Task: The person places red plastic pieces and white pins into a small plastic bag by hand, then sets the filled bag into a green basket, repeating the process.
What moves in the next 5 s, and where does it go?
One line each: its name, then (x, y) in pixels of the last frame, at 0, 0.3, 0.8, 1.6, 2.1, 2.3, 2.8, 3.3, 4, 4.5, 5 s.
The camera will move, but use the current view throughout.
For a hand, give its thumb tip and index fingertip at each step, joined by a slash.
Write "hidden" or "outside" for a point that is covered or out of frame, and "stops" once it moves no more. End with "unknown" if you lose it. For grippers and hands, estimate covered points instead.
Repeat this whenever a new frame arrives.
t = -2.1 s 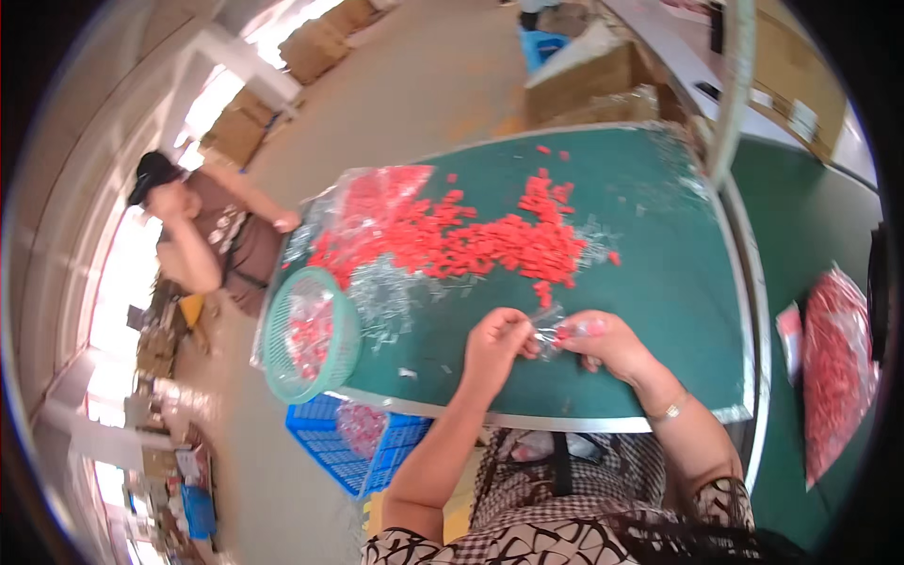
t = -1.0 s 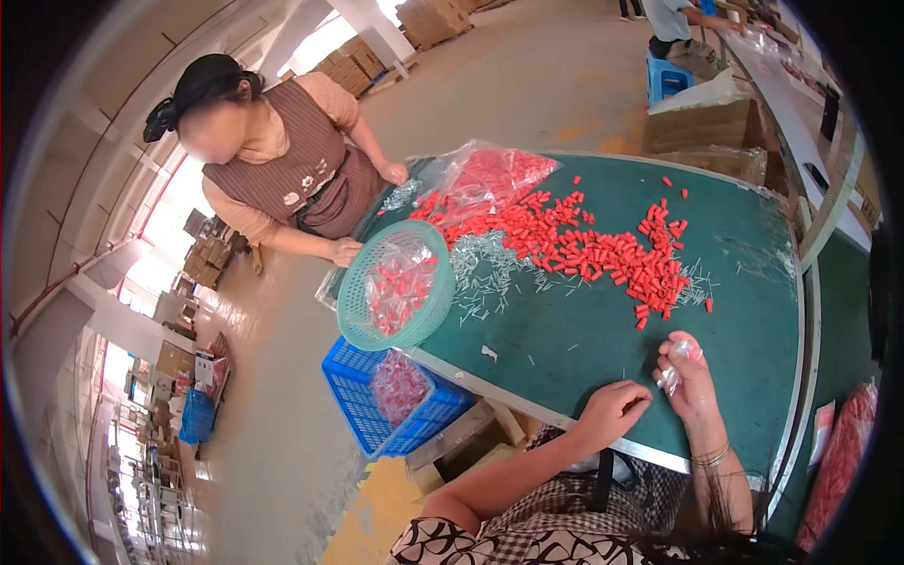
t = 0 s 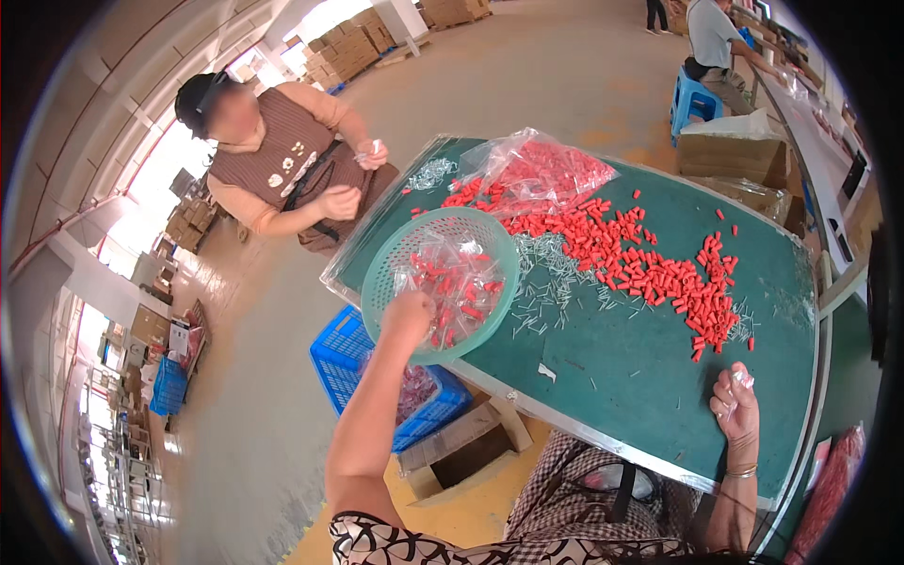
bunch of empty small plastic bags: (737, 386) (741, 384) (736, 390) (713, 382) (708, 374) (715, 371) (718, 374) (710, 375) (695, 382) (701, 383) (692, 387)
small clear zip bag: hidden hidden hidden hidden hidden hidden (687, 357) (687, 365) (675, 385) (675, 383) (668, 381)
left hand: (436, 313)/(425, 306) (414, 285)/(423, 279) (427, 276)/(438, 270) (699, 399)/(702, 381) (689, 386)/(692, 377) (693, 387)/(700, 375) (672, 356)/(670, 359) (673, 370)/(672, 368) (676, 376)/(677, 367) (669, 375)/(670, 371) (667, 366)/(664, 358)
right hand: (738, 379)/(735, 365) (740, 380)/(740, 365) (740, 383)/(740, 363) (719, 368)/(716, 348) (718, 360)/(709, 342) (722, 359)/(713, 340) (720, 358)/(716, 344) (697, 366)/(695, 359) (682, 378)/(680, 381) (689, 375)/(682, 380) (676, 388)/(676, 391)

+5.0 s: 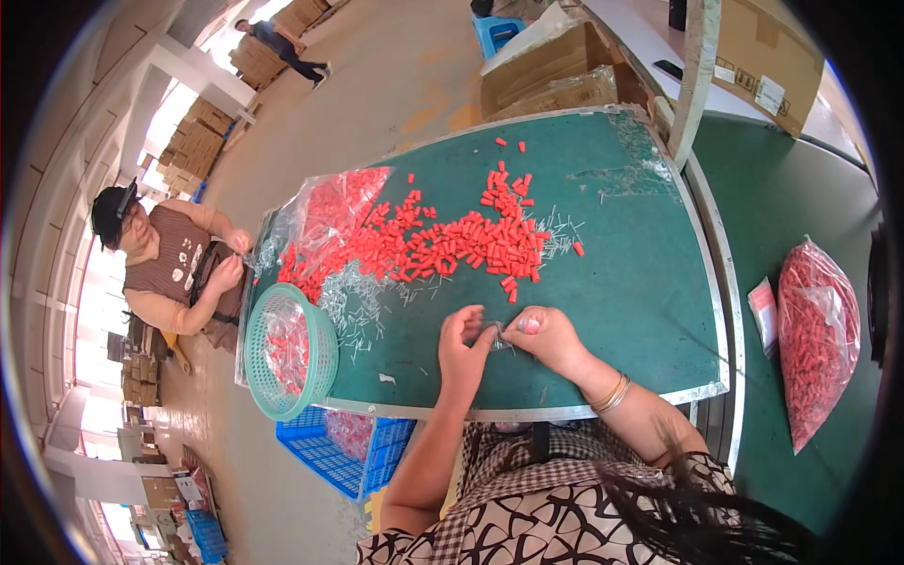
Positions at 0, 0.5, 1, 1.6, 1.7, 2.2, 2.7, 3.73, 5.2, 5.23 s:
bunch of empty small plastic bags: (530, 325) (530, 325) (530, 323) (528, 332) (529, 328) (518, 341) (523, 337) (520, 336) (526, 326) (525, 326)
small clear zip bag: (497, 333) (495, 325) (508, 316) (506, 327) (508, 319) (499, 336) (499, 337) (497, 336) (505, 324) (503, 325)
left hand: (488, 321)/(483, 315) (494, 331)/(495, 331) (498, 331)/(500, 330) (501, 322)/(496, 313) (495, 321)/(488, 308) (492, 330)/(478, 298) (474, 329)/(465, 303) (427, 280)/(424, 280) (447, 271)/(440, 260) (445, 271)/(439, 260)
right hand: (507, 336)/(515, 337) (511, 333)/(516, 335) (512, 333)/(520, 336) (515, 330)/(523, 332) (517, 329)/(525, 331) (500, 357)/(493, 316) (499, 362)/(493, 324) (497, 361)/(493, 324) (501, 348)/(502, 311) (501, 348)/(501, 311)

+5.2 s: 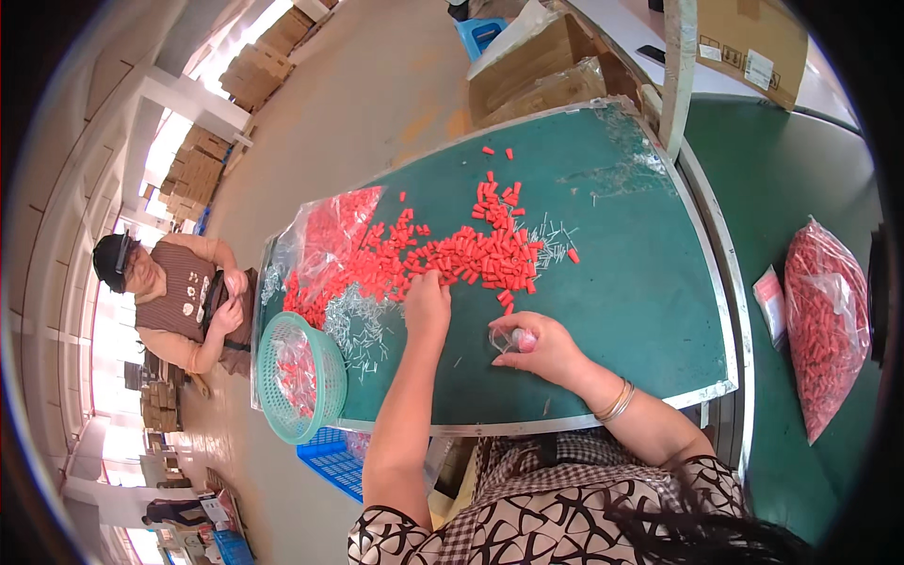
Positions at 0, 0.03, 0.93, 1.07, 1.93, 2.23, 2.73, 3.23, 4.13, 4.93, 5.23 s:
bunch of empty small plastic bags: (523, 339) (522, 340) (519, 338) (518, 340) (521, 339) (520, 339) (527, 331) (525, 335) (526, 342) (539, 327) (533, 325)
small clear zip bag: (501, 339) (500, 340) (499, 338) (497, 340) (501, 339) (499, 339) (497, 352) (500, 350) (487, 369) hidden hidden
left hand: (444, 287)/(436, 277) (442, 287)/(435, 277) (431, 287)/(430, 282) (430, 285)/(426, 280) (482, 341)/(489, 325) (490, 349)/(486, 339) (479, 349)/(477, 343) (489, 346)/(487, 342) (467, 365)/(465, 359) (524, 345)/(519, 334) (516, 339)/(515, 334)
right hand: (499, 363)/(498, 326) (499, 363)/(497, 327) (498, 363)/(495, 329) (497, 364)/(495, 329) (498, 363)/(498, 328) (501, 359)/(498, 324) (504, 340)/(504, 338) (504, 342)/(504, 343) (504, 352)/(503, 352) (528, 316)/(521, 309) (526, 318)/(519, 308)

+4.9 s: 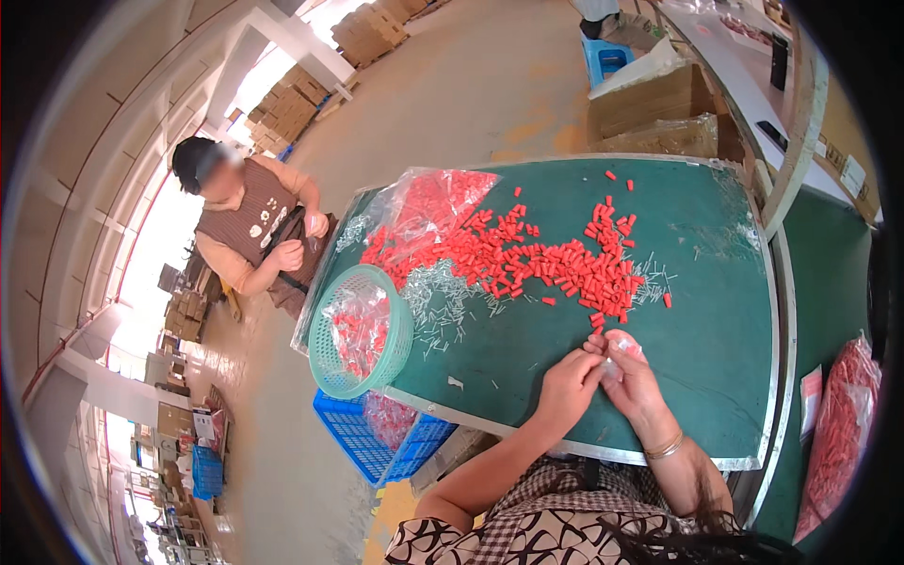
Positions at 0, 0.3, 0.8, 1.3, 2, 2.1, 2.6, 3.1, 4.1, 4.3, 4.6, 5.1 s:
bunch of empty small plastic bags: (620, 356) (616, 353) (620, 353) (617, 353) (619, 351) (619, 351) (634, 351) (634, 337) (623, 352) (614, 354) (617, 351) (618, 342)
small clear zip bag: hidden hidden hidden hidden hidden hidden (577, 341) (611, 360) (592, 350) (586, 350) (585, 347) (572, 346)
left hand: (601, 369)/(600, 357) (596, 361)/(596, 356) (597, 358)/(594, 355) (597, 360)/(596, 354) (588, 353)/(595, 340) (586, 353)/(592, 341) (556, 338)/(555, 335) (605, 371)/(610, 367) (579, 362)/(582, 353) (573, 353)/(576, 347) (570, 352)/(574, 350) (558, 349)/(564, 349)
right hand: (614, 343)/(609, 334) (613, 344)/(608, 333) (618, 340)/(613, 329) (616, 341)/(612, 330) (617, 338)/(620, 330) (617, 338)/(619, 329) (625, 338)/(629, 324) (632, 319)/(631, 330) (599, 346)/(599, 347) (592, 353)/(593, 356) (597, 348)/(593, 350) (614, 336)/(607, 331)

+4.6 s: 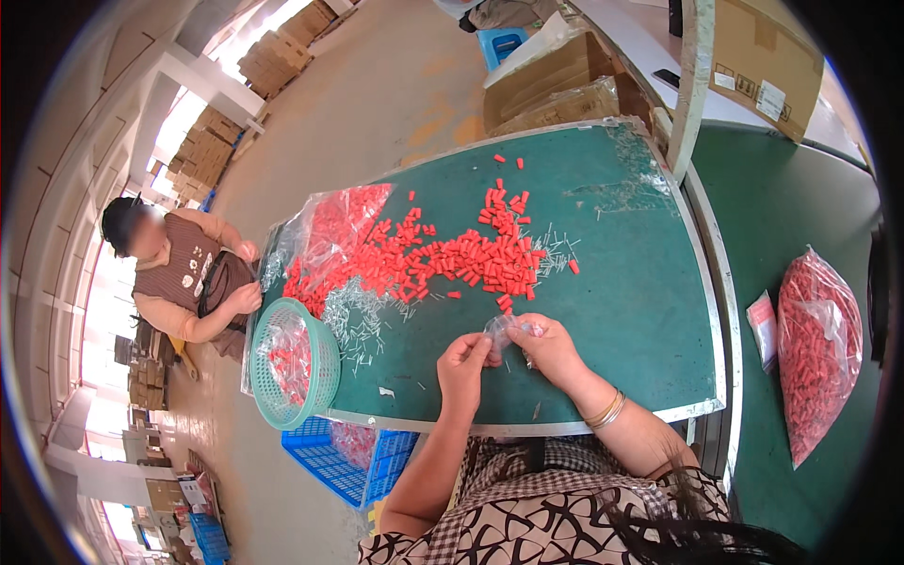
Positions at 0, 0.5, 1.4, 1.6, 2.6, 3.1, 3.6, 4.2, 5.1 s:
bunch of empty small plastic bags: (531, 329) (530, 320) (562, 316) (551, 322) (524, 334) (531, 345) stops
small clear zip bag: (499, 332) (485, 334) hidden hidden (488, 331) (504, 359) (507, 361) (504, 350) (499, 347)
left hand: (485, 341)/(489, 337) (470, 340)/(478, 339) (551, 368)/(549, 359) (557, 365)/(555, 359) (475, 340)/(480, 337) (497, 346)/(499, 340) (500, 348)/(496, 325) (497, 345)/(496, 323) (490, 344)/(482, 335)
right hand: (509, 330)/(507, 333) (524, 315)/(516, 311) (548, 296)/(546, 297) (538, 302)/(531, 295) (502, 338)/(499, 327) (507, 353)/(509, 351) stops

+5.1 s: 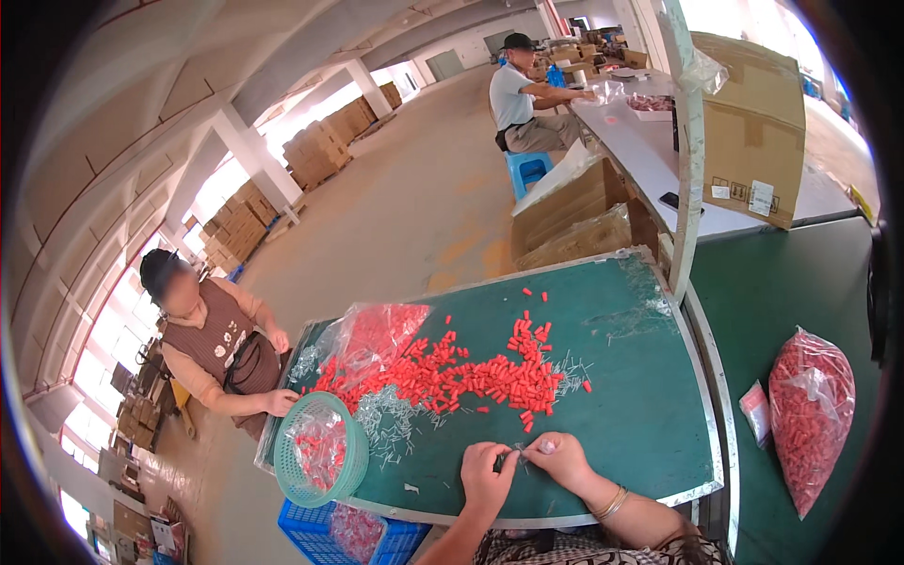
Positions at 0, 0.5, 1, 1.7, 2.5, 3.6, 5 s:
bunch of empty small plastic bags: (547, 446) (538, 451) (534, 455) (536, 452) (537, 453) (539, 456) (527, 473)
small clear zip bag: (518, 453) (513, 452) (518, 459) (520, 459) (523, 446) (523, 444) (512, 471)
left hand: (511, 451)/(505, 443) (513, 455)/(513, 454) (514, 459)/(512, 454) (517, 455)/(517, 454) (520, 453)/(524, 453) (514, 447)/(507, 434) (513, 466)/(510, 438)
right hand: (526, 453)/(529, 455) (524, 455)/(526, 456) (522, 459)/(526, 459) (523, 457)/(528, 457) (527, 456)/(532, 455) (527, 457)/(534, 451) (512, 485)/(507, 457)

